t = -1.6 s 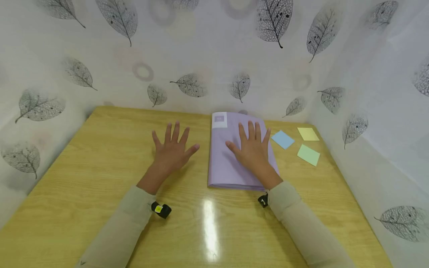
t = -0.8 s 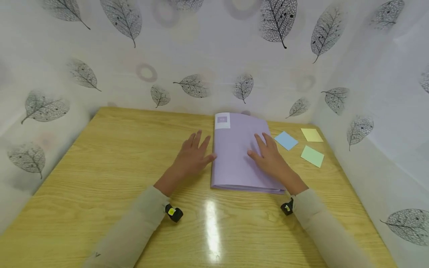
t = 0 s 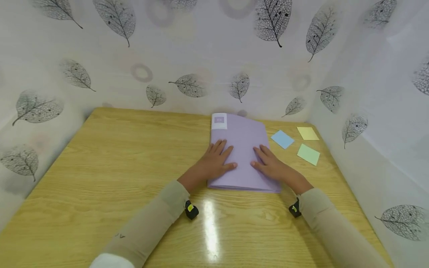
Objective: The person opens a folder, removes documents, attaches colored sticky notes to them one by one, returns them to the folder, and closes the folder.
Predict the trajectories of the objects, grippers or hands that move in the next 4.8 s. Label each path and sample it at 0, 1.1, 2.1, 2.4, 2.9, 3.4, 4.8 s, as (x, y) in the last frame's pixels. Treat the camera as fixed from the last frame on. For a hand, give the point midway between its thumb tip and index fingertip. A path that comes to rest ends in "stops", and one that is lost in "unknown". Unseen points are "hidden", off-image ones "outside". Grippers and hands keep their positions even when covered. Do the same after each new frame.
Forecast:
purple folder: (241, 152) (209, 160) (209, 160) (209, 159) (212, 157) (211, 152) (167, 154)
right hand: (253, 154) (223, 165) (223, 165) (225, 162) (245, 145) unknown

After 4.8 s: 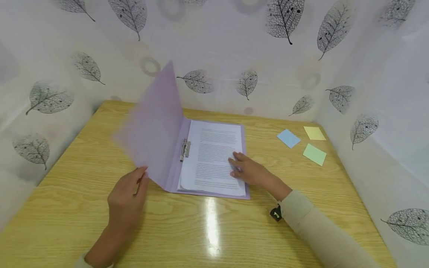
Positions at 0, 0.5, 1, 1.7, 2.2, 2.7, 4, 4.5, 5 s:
left hand: (144, 172) (122, 167) (132, 170) (168, 162) (185, 156) (185, 155) (183, 158) (184, 156) (187, 143)

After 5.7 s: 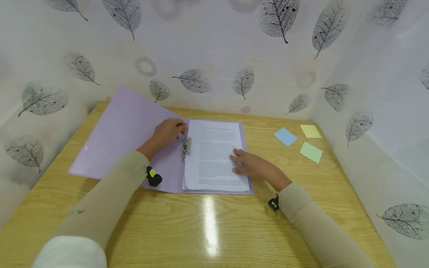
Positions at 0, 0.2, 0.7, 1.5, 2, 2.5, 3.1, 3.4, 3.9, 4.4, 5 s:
purple folder: (171, 150) (172, 150) (172, 151) (169, 151) (169, 151) (167, 149) (166, 149) (166, 149) (165, 147) (147, 147) (106, 131)
stack of printed documents: (215, 156) (215, 156) (215, 156) (215, 156) (215, 156) (215, 156) (215, 156) (215, 156) (220, 158) (226, 161) (229, 163)
left hand: (186, 128) (186, 129) (187, 130) (180, 141) (156, 168) (140, 183) (144, 175) (145, 175) (140, 174) (111, 167) (65, 151)

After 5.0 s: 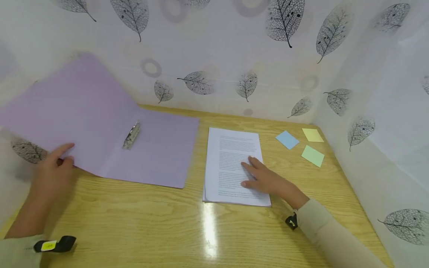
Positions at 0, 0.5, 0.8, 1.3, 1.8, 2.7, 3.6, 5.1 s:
purple folder: (111, 130) (93, 121) stops
stack of printed documents: (233, 164) (236, 166) (235, 166) (235, 166) (235, 166) (233, 167) (226, 171) (225, 170)
blue sticky note pad: (288, 140) (288, 140) (288, 140) (288, 140) (288, 140) (288, 140) (288, 140) (279, 143)
left hand: (70, 149) (49, 141) (45, 139) (41, 142) (142, 152) (208, 175) (200, 179) (200, 176)

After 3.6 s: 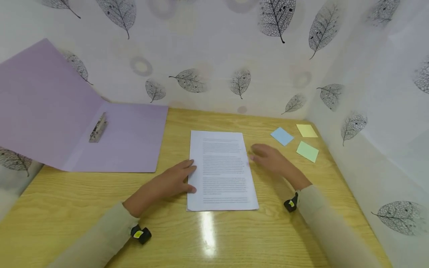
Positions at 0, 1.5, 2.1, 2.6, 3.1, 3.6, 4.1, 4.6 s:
blue sticky note pad: (282, 136) (273, 140) (238, 139) (222, 138) (222, 151) (218, 146) stops
left hand: (195, 179) (195, 176) (219, 145) (216, 141) (213, 144) (210, 138) stops
right hand: (252, 151) (281, 134) (247, 136) (232, 139) (228, 142) (225, 145) (220, 149) (221, 150)

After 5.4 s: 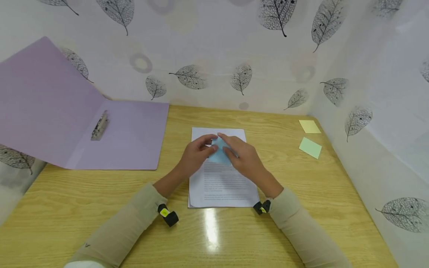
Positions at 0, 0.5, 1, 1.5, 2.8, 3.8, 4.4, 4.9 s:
blue sticky note pad: (219, 153) (220, 153) (218, 152) (213, 143) (135, 190) (133, 187) stops
single blue sticky note: (224, 144) (230, 144) (233, 140) (235, 132) (240, 129) (236, 131) (233, 136) (225, 135)
left hand: (217, 142) (216, 140) (213, 138) (205, 132) (128, 179) (195, 139) (219, 124) (219, 128)
right hand: (221, 142) (230, 141) (237, 137) (242, 131) (247, 129) (244, 129) (236, 133) (224, 144)

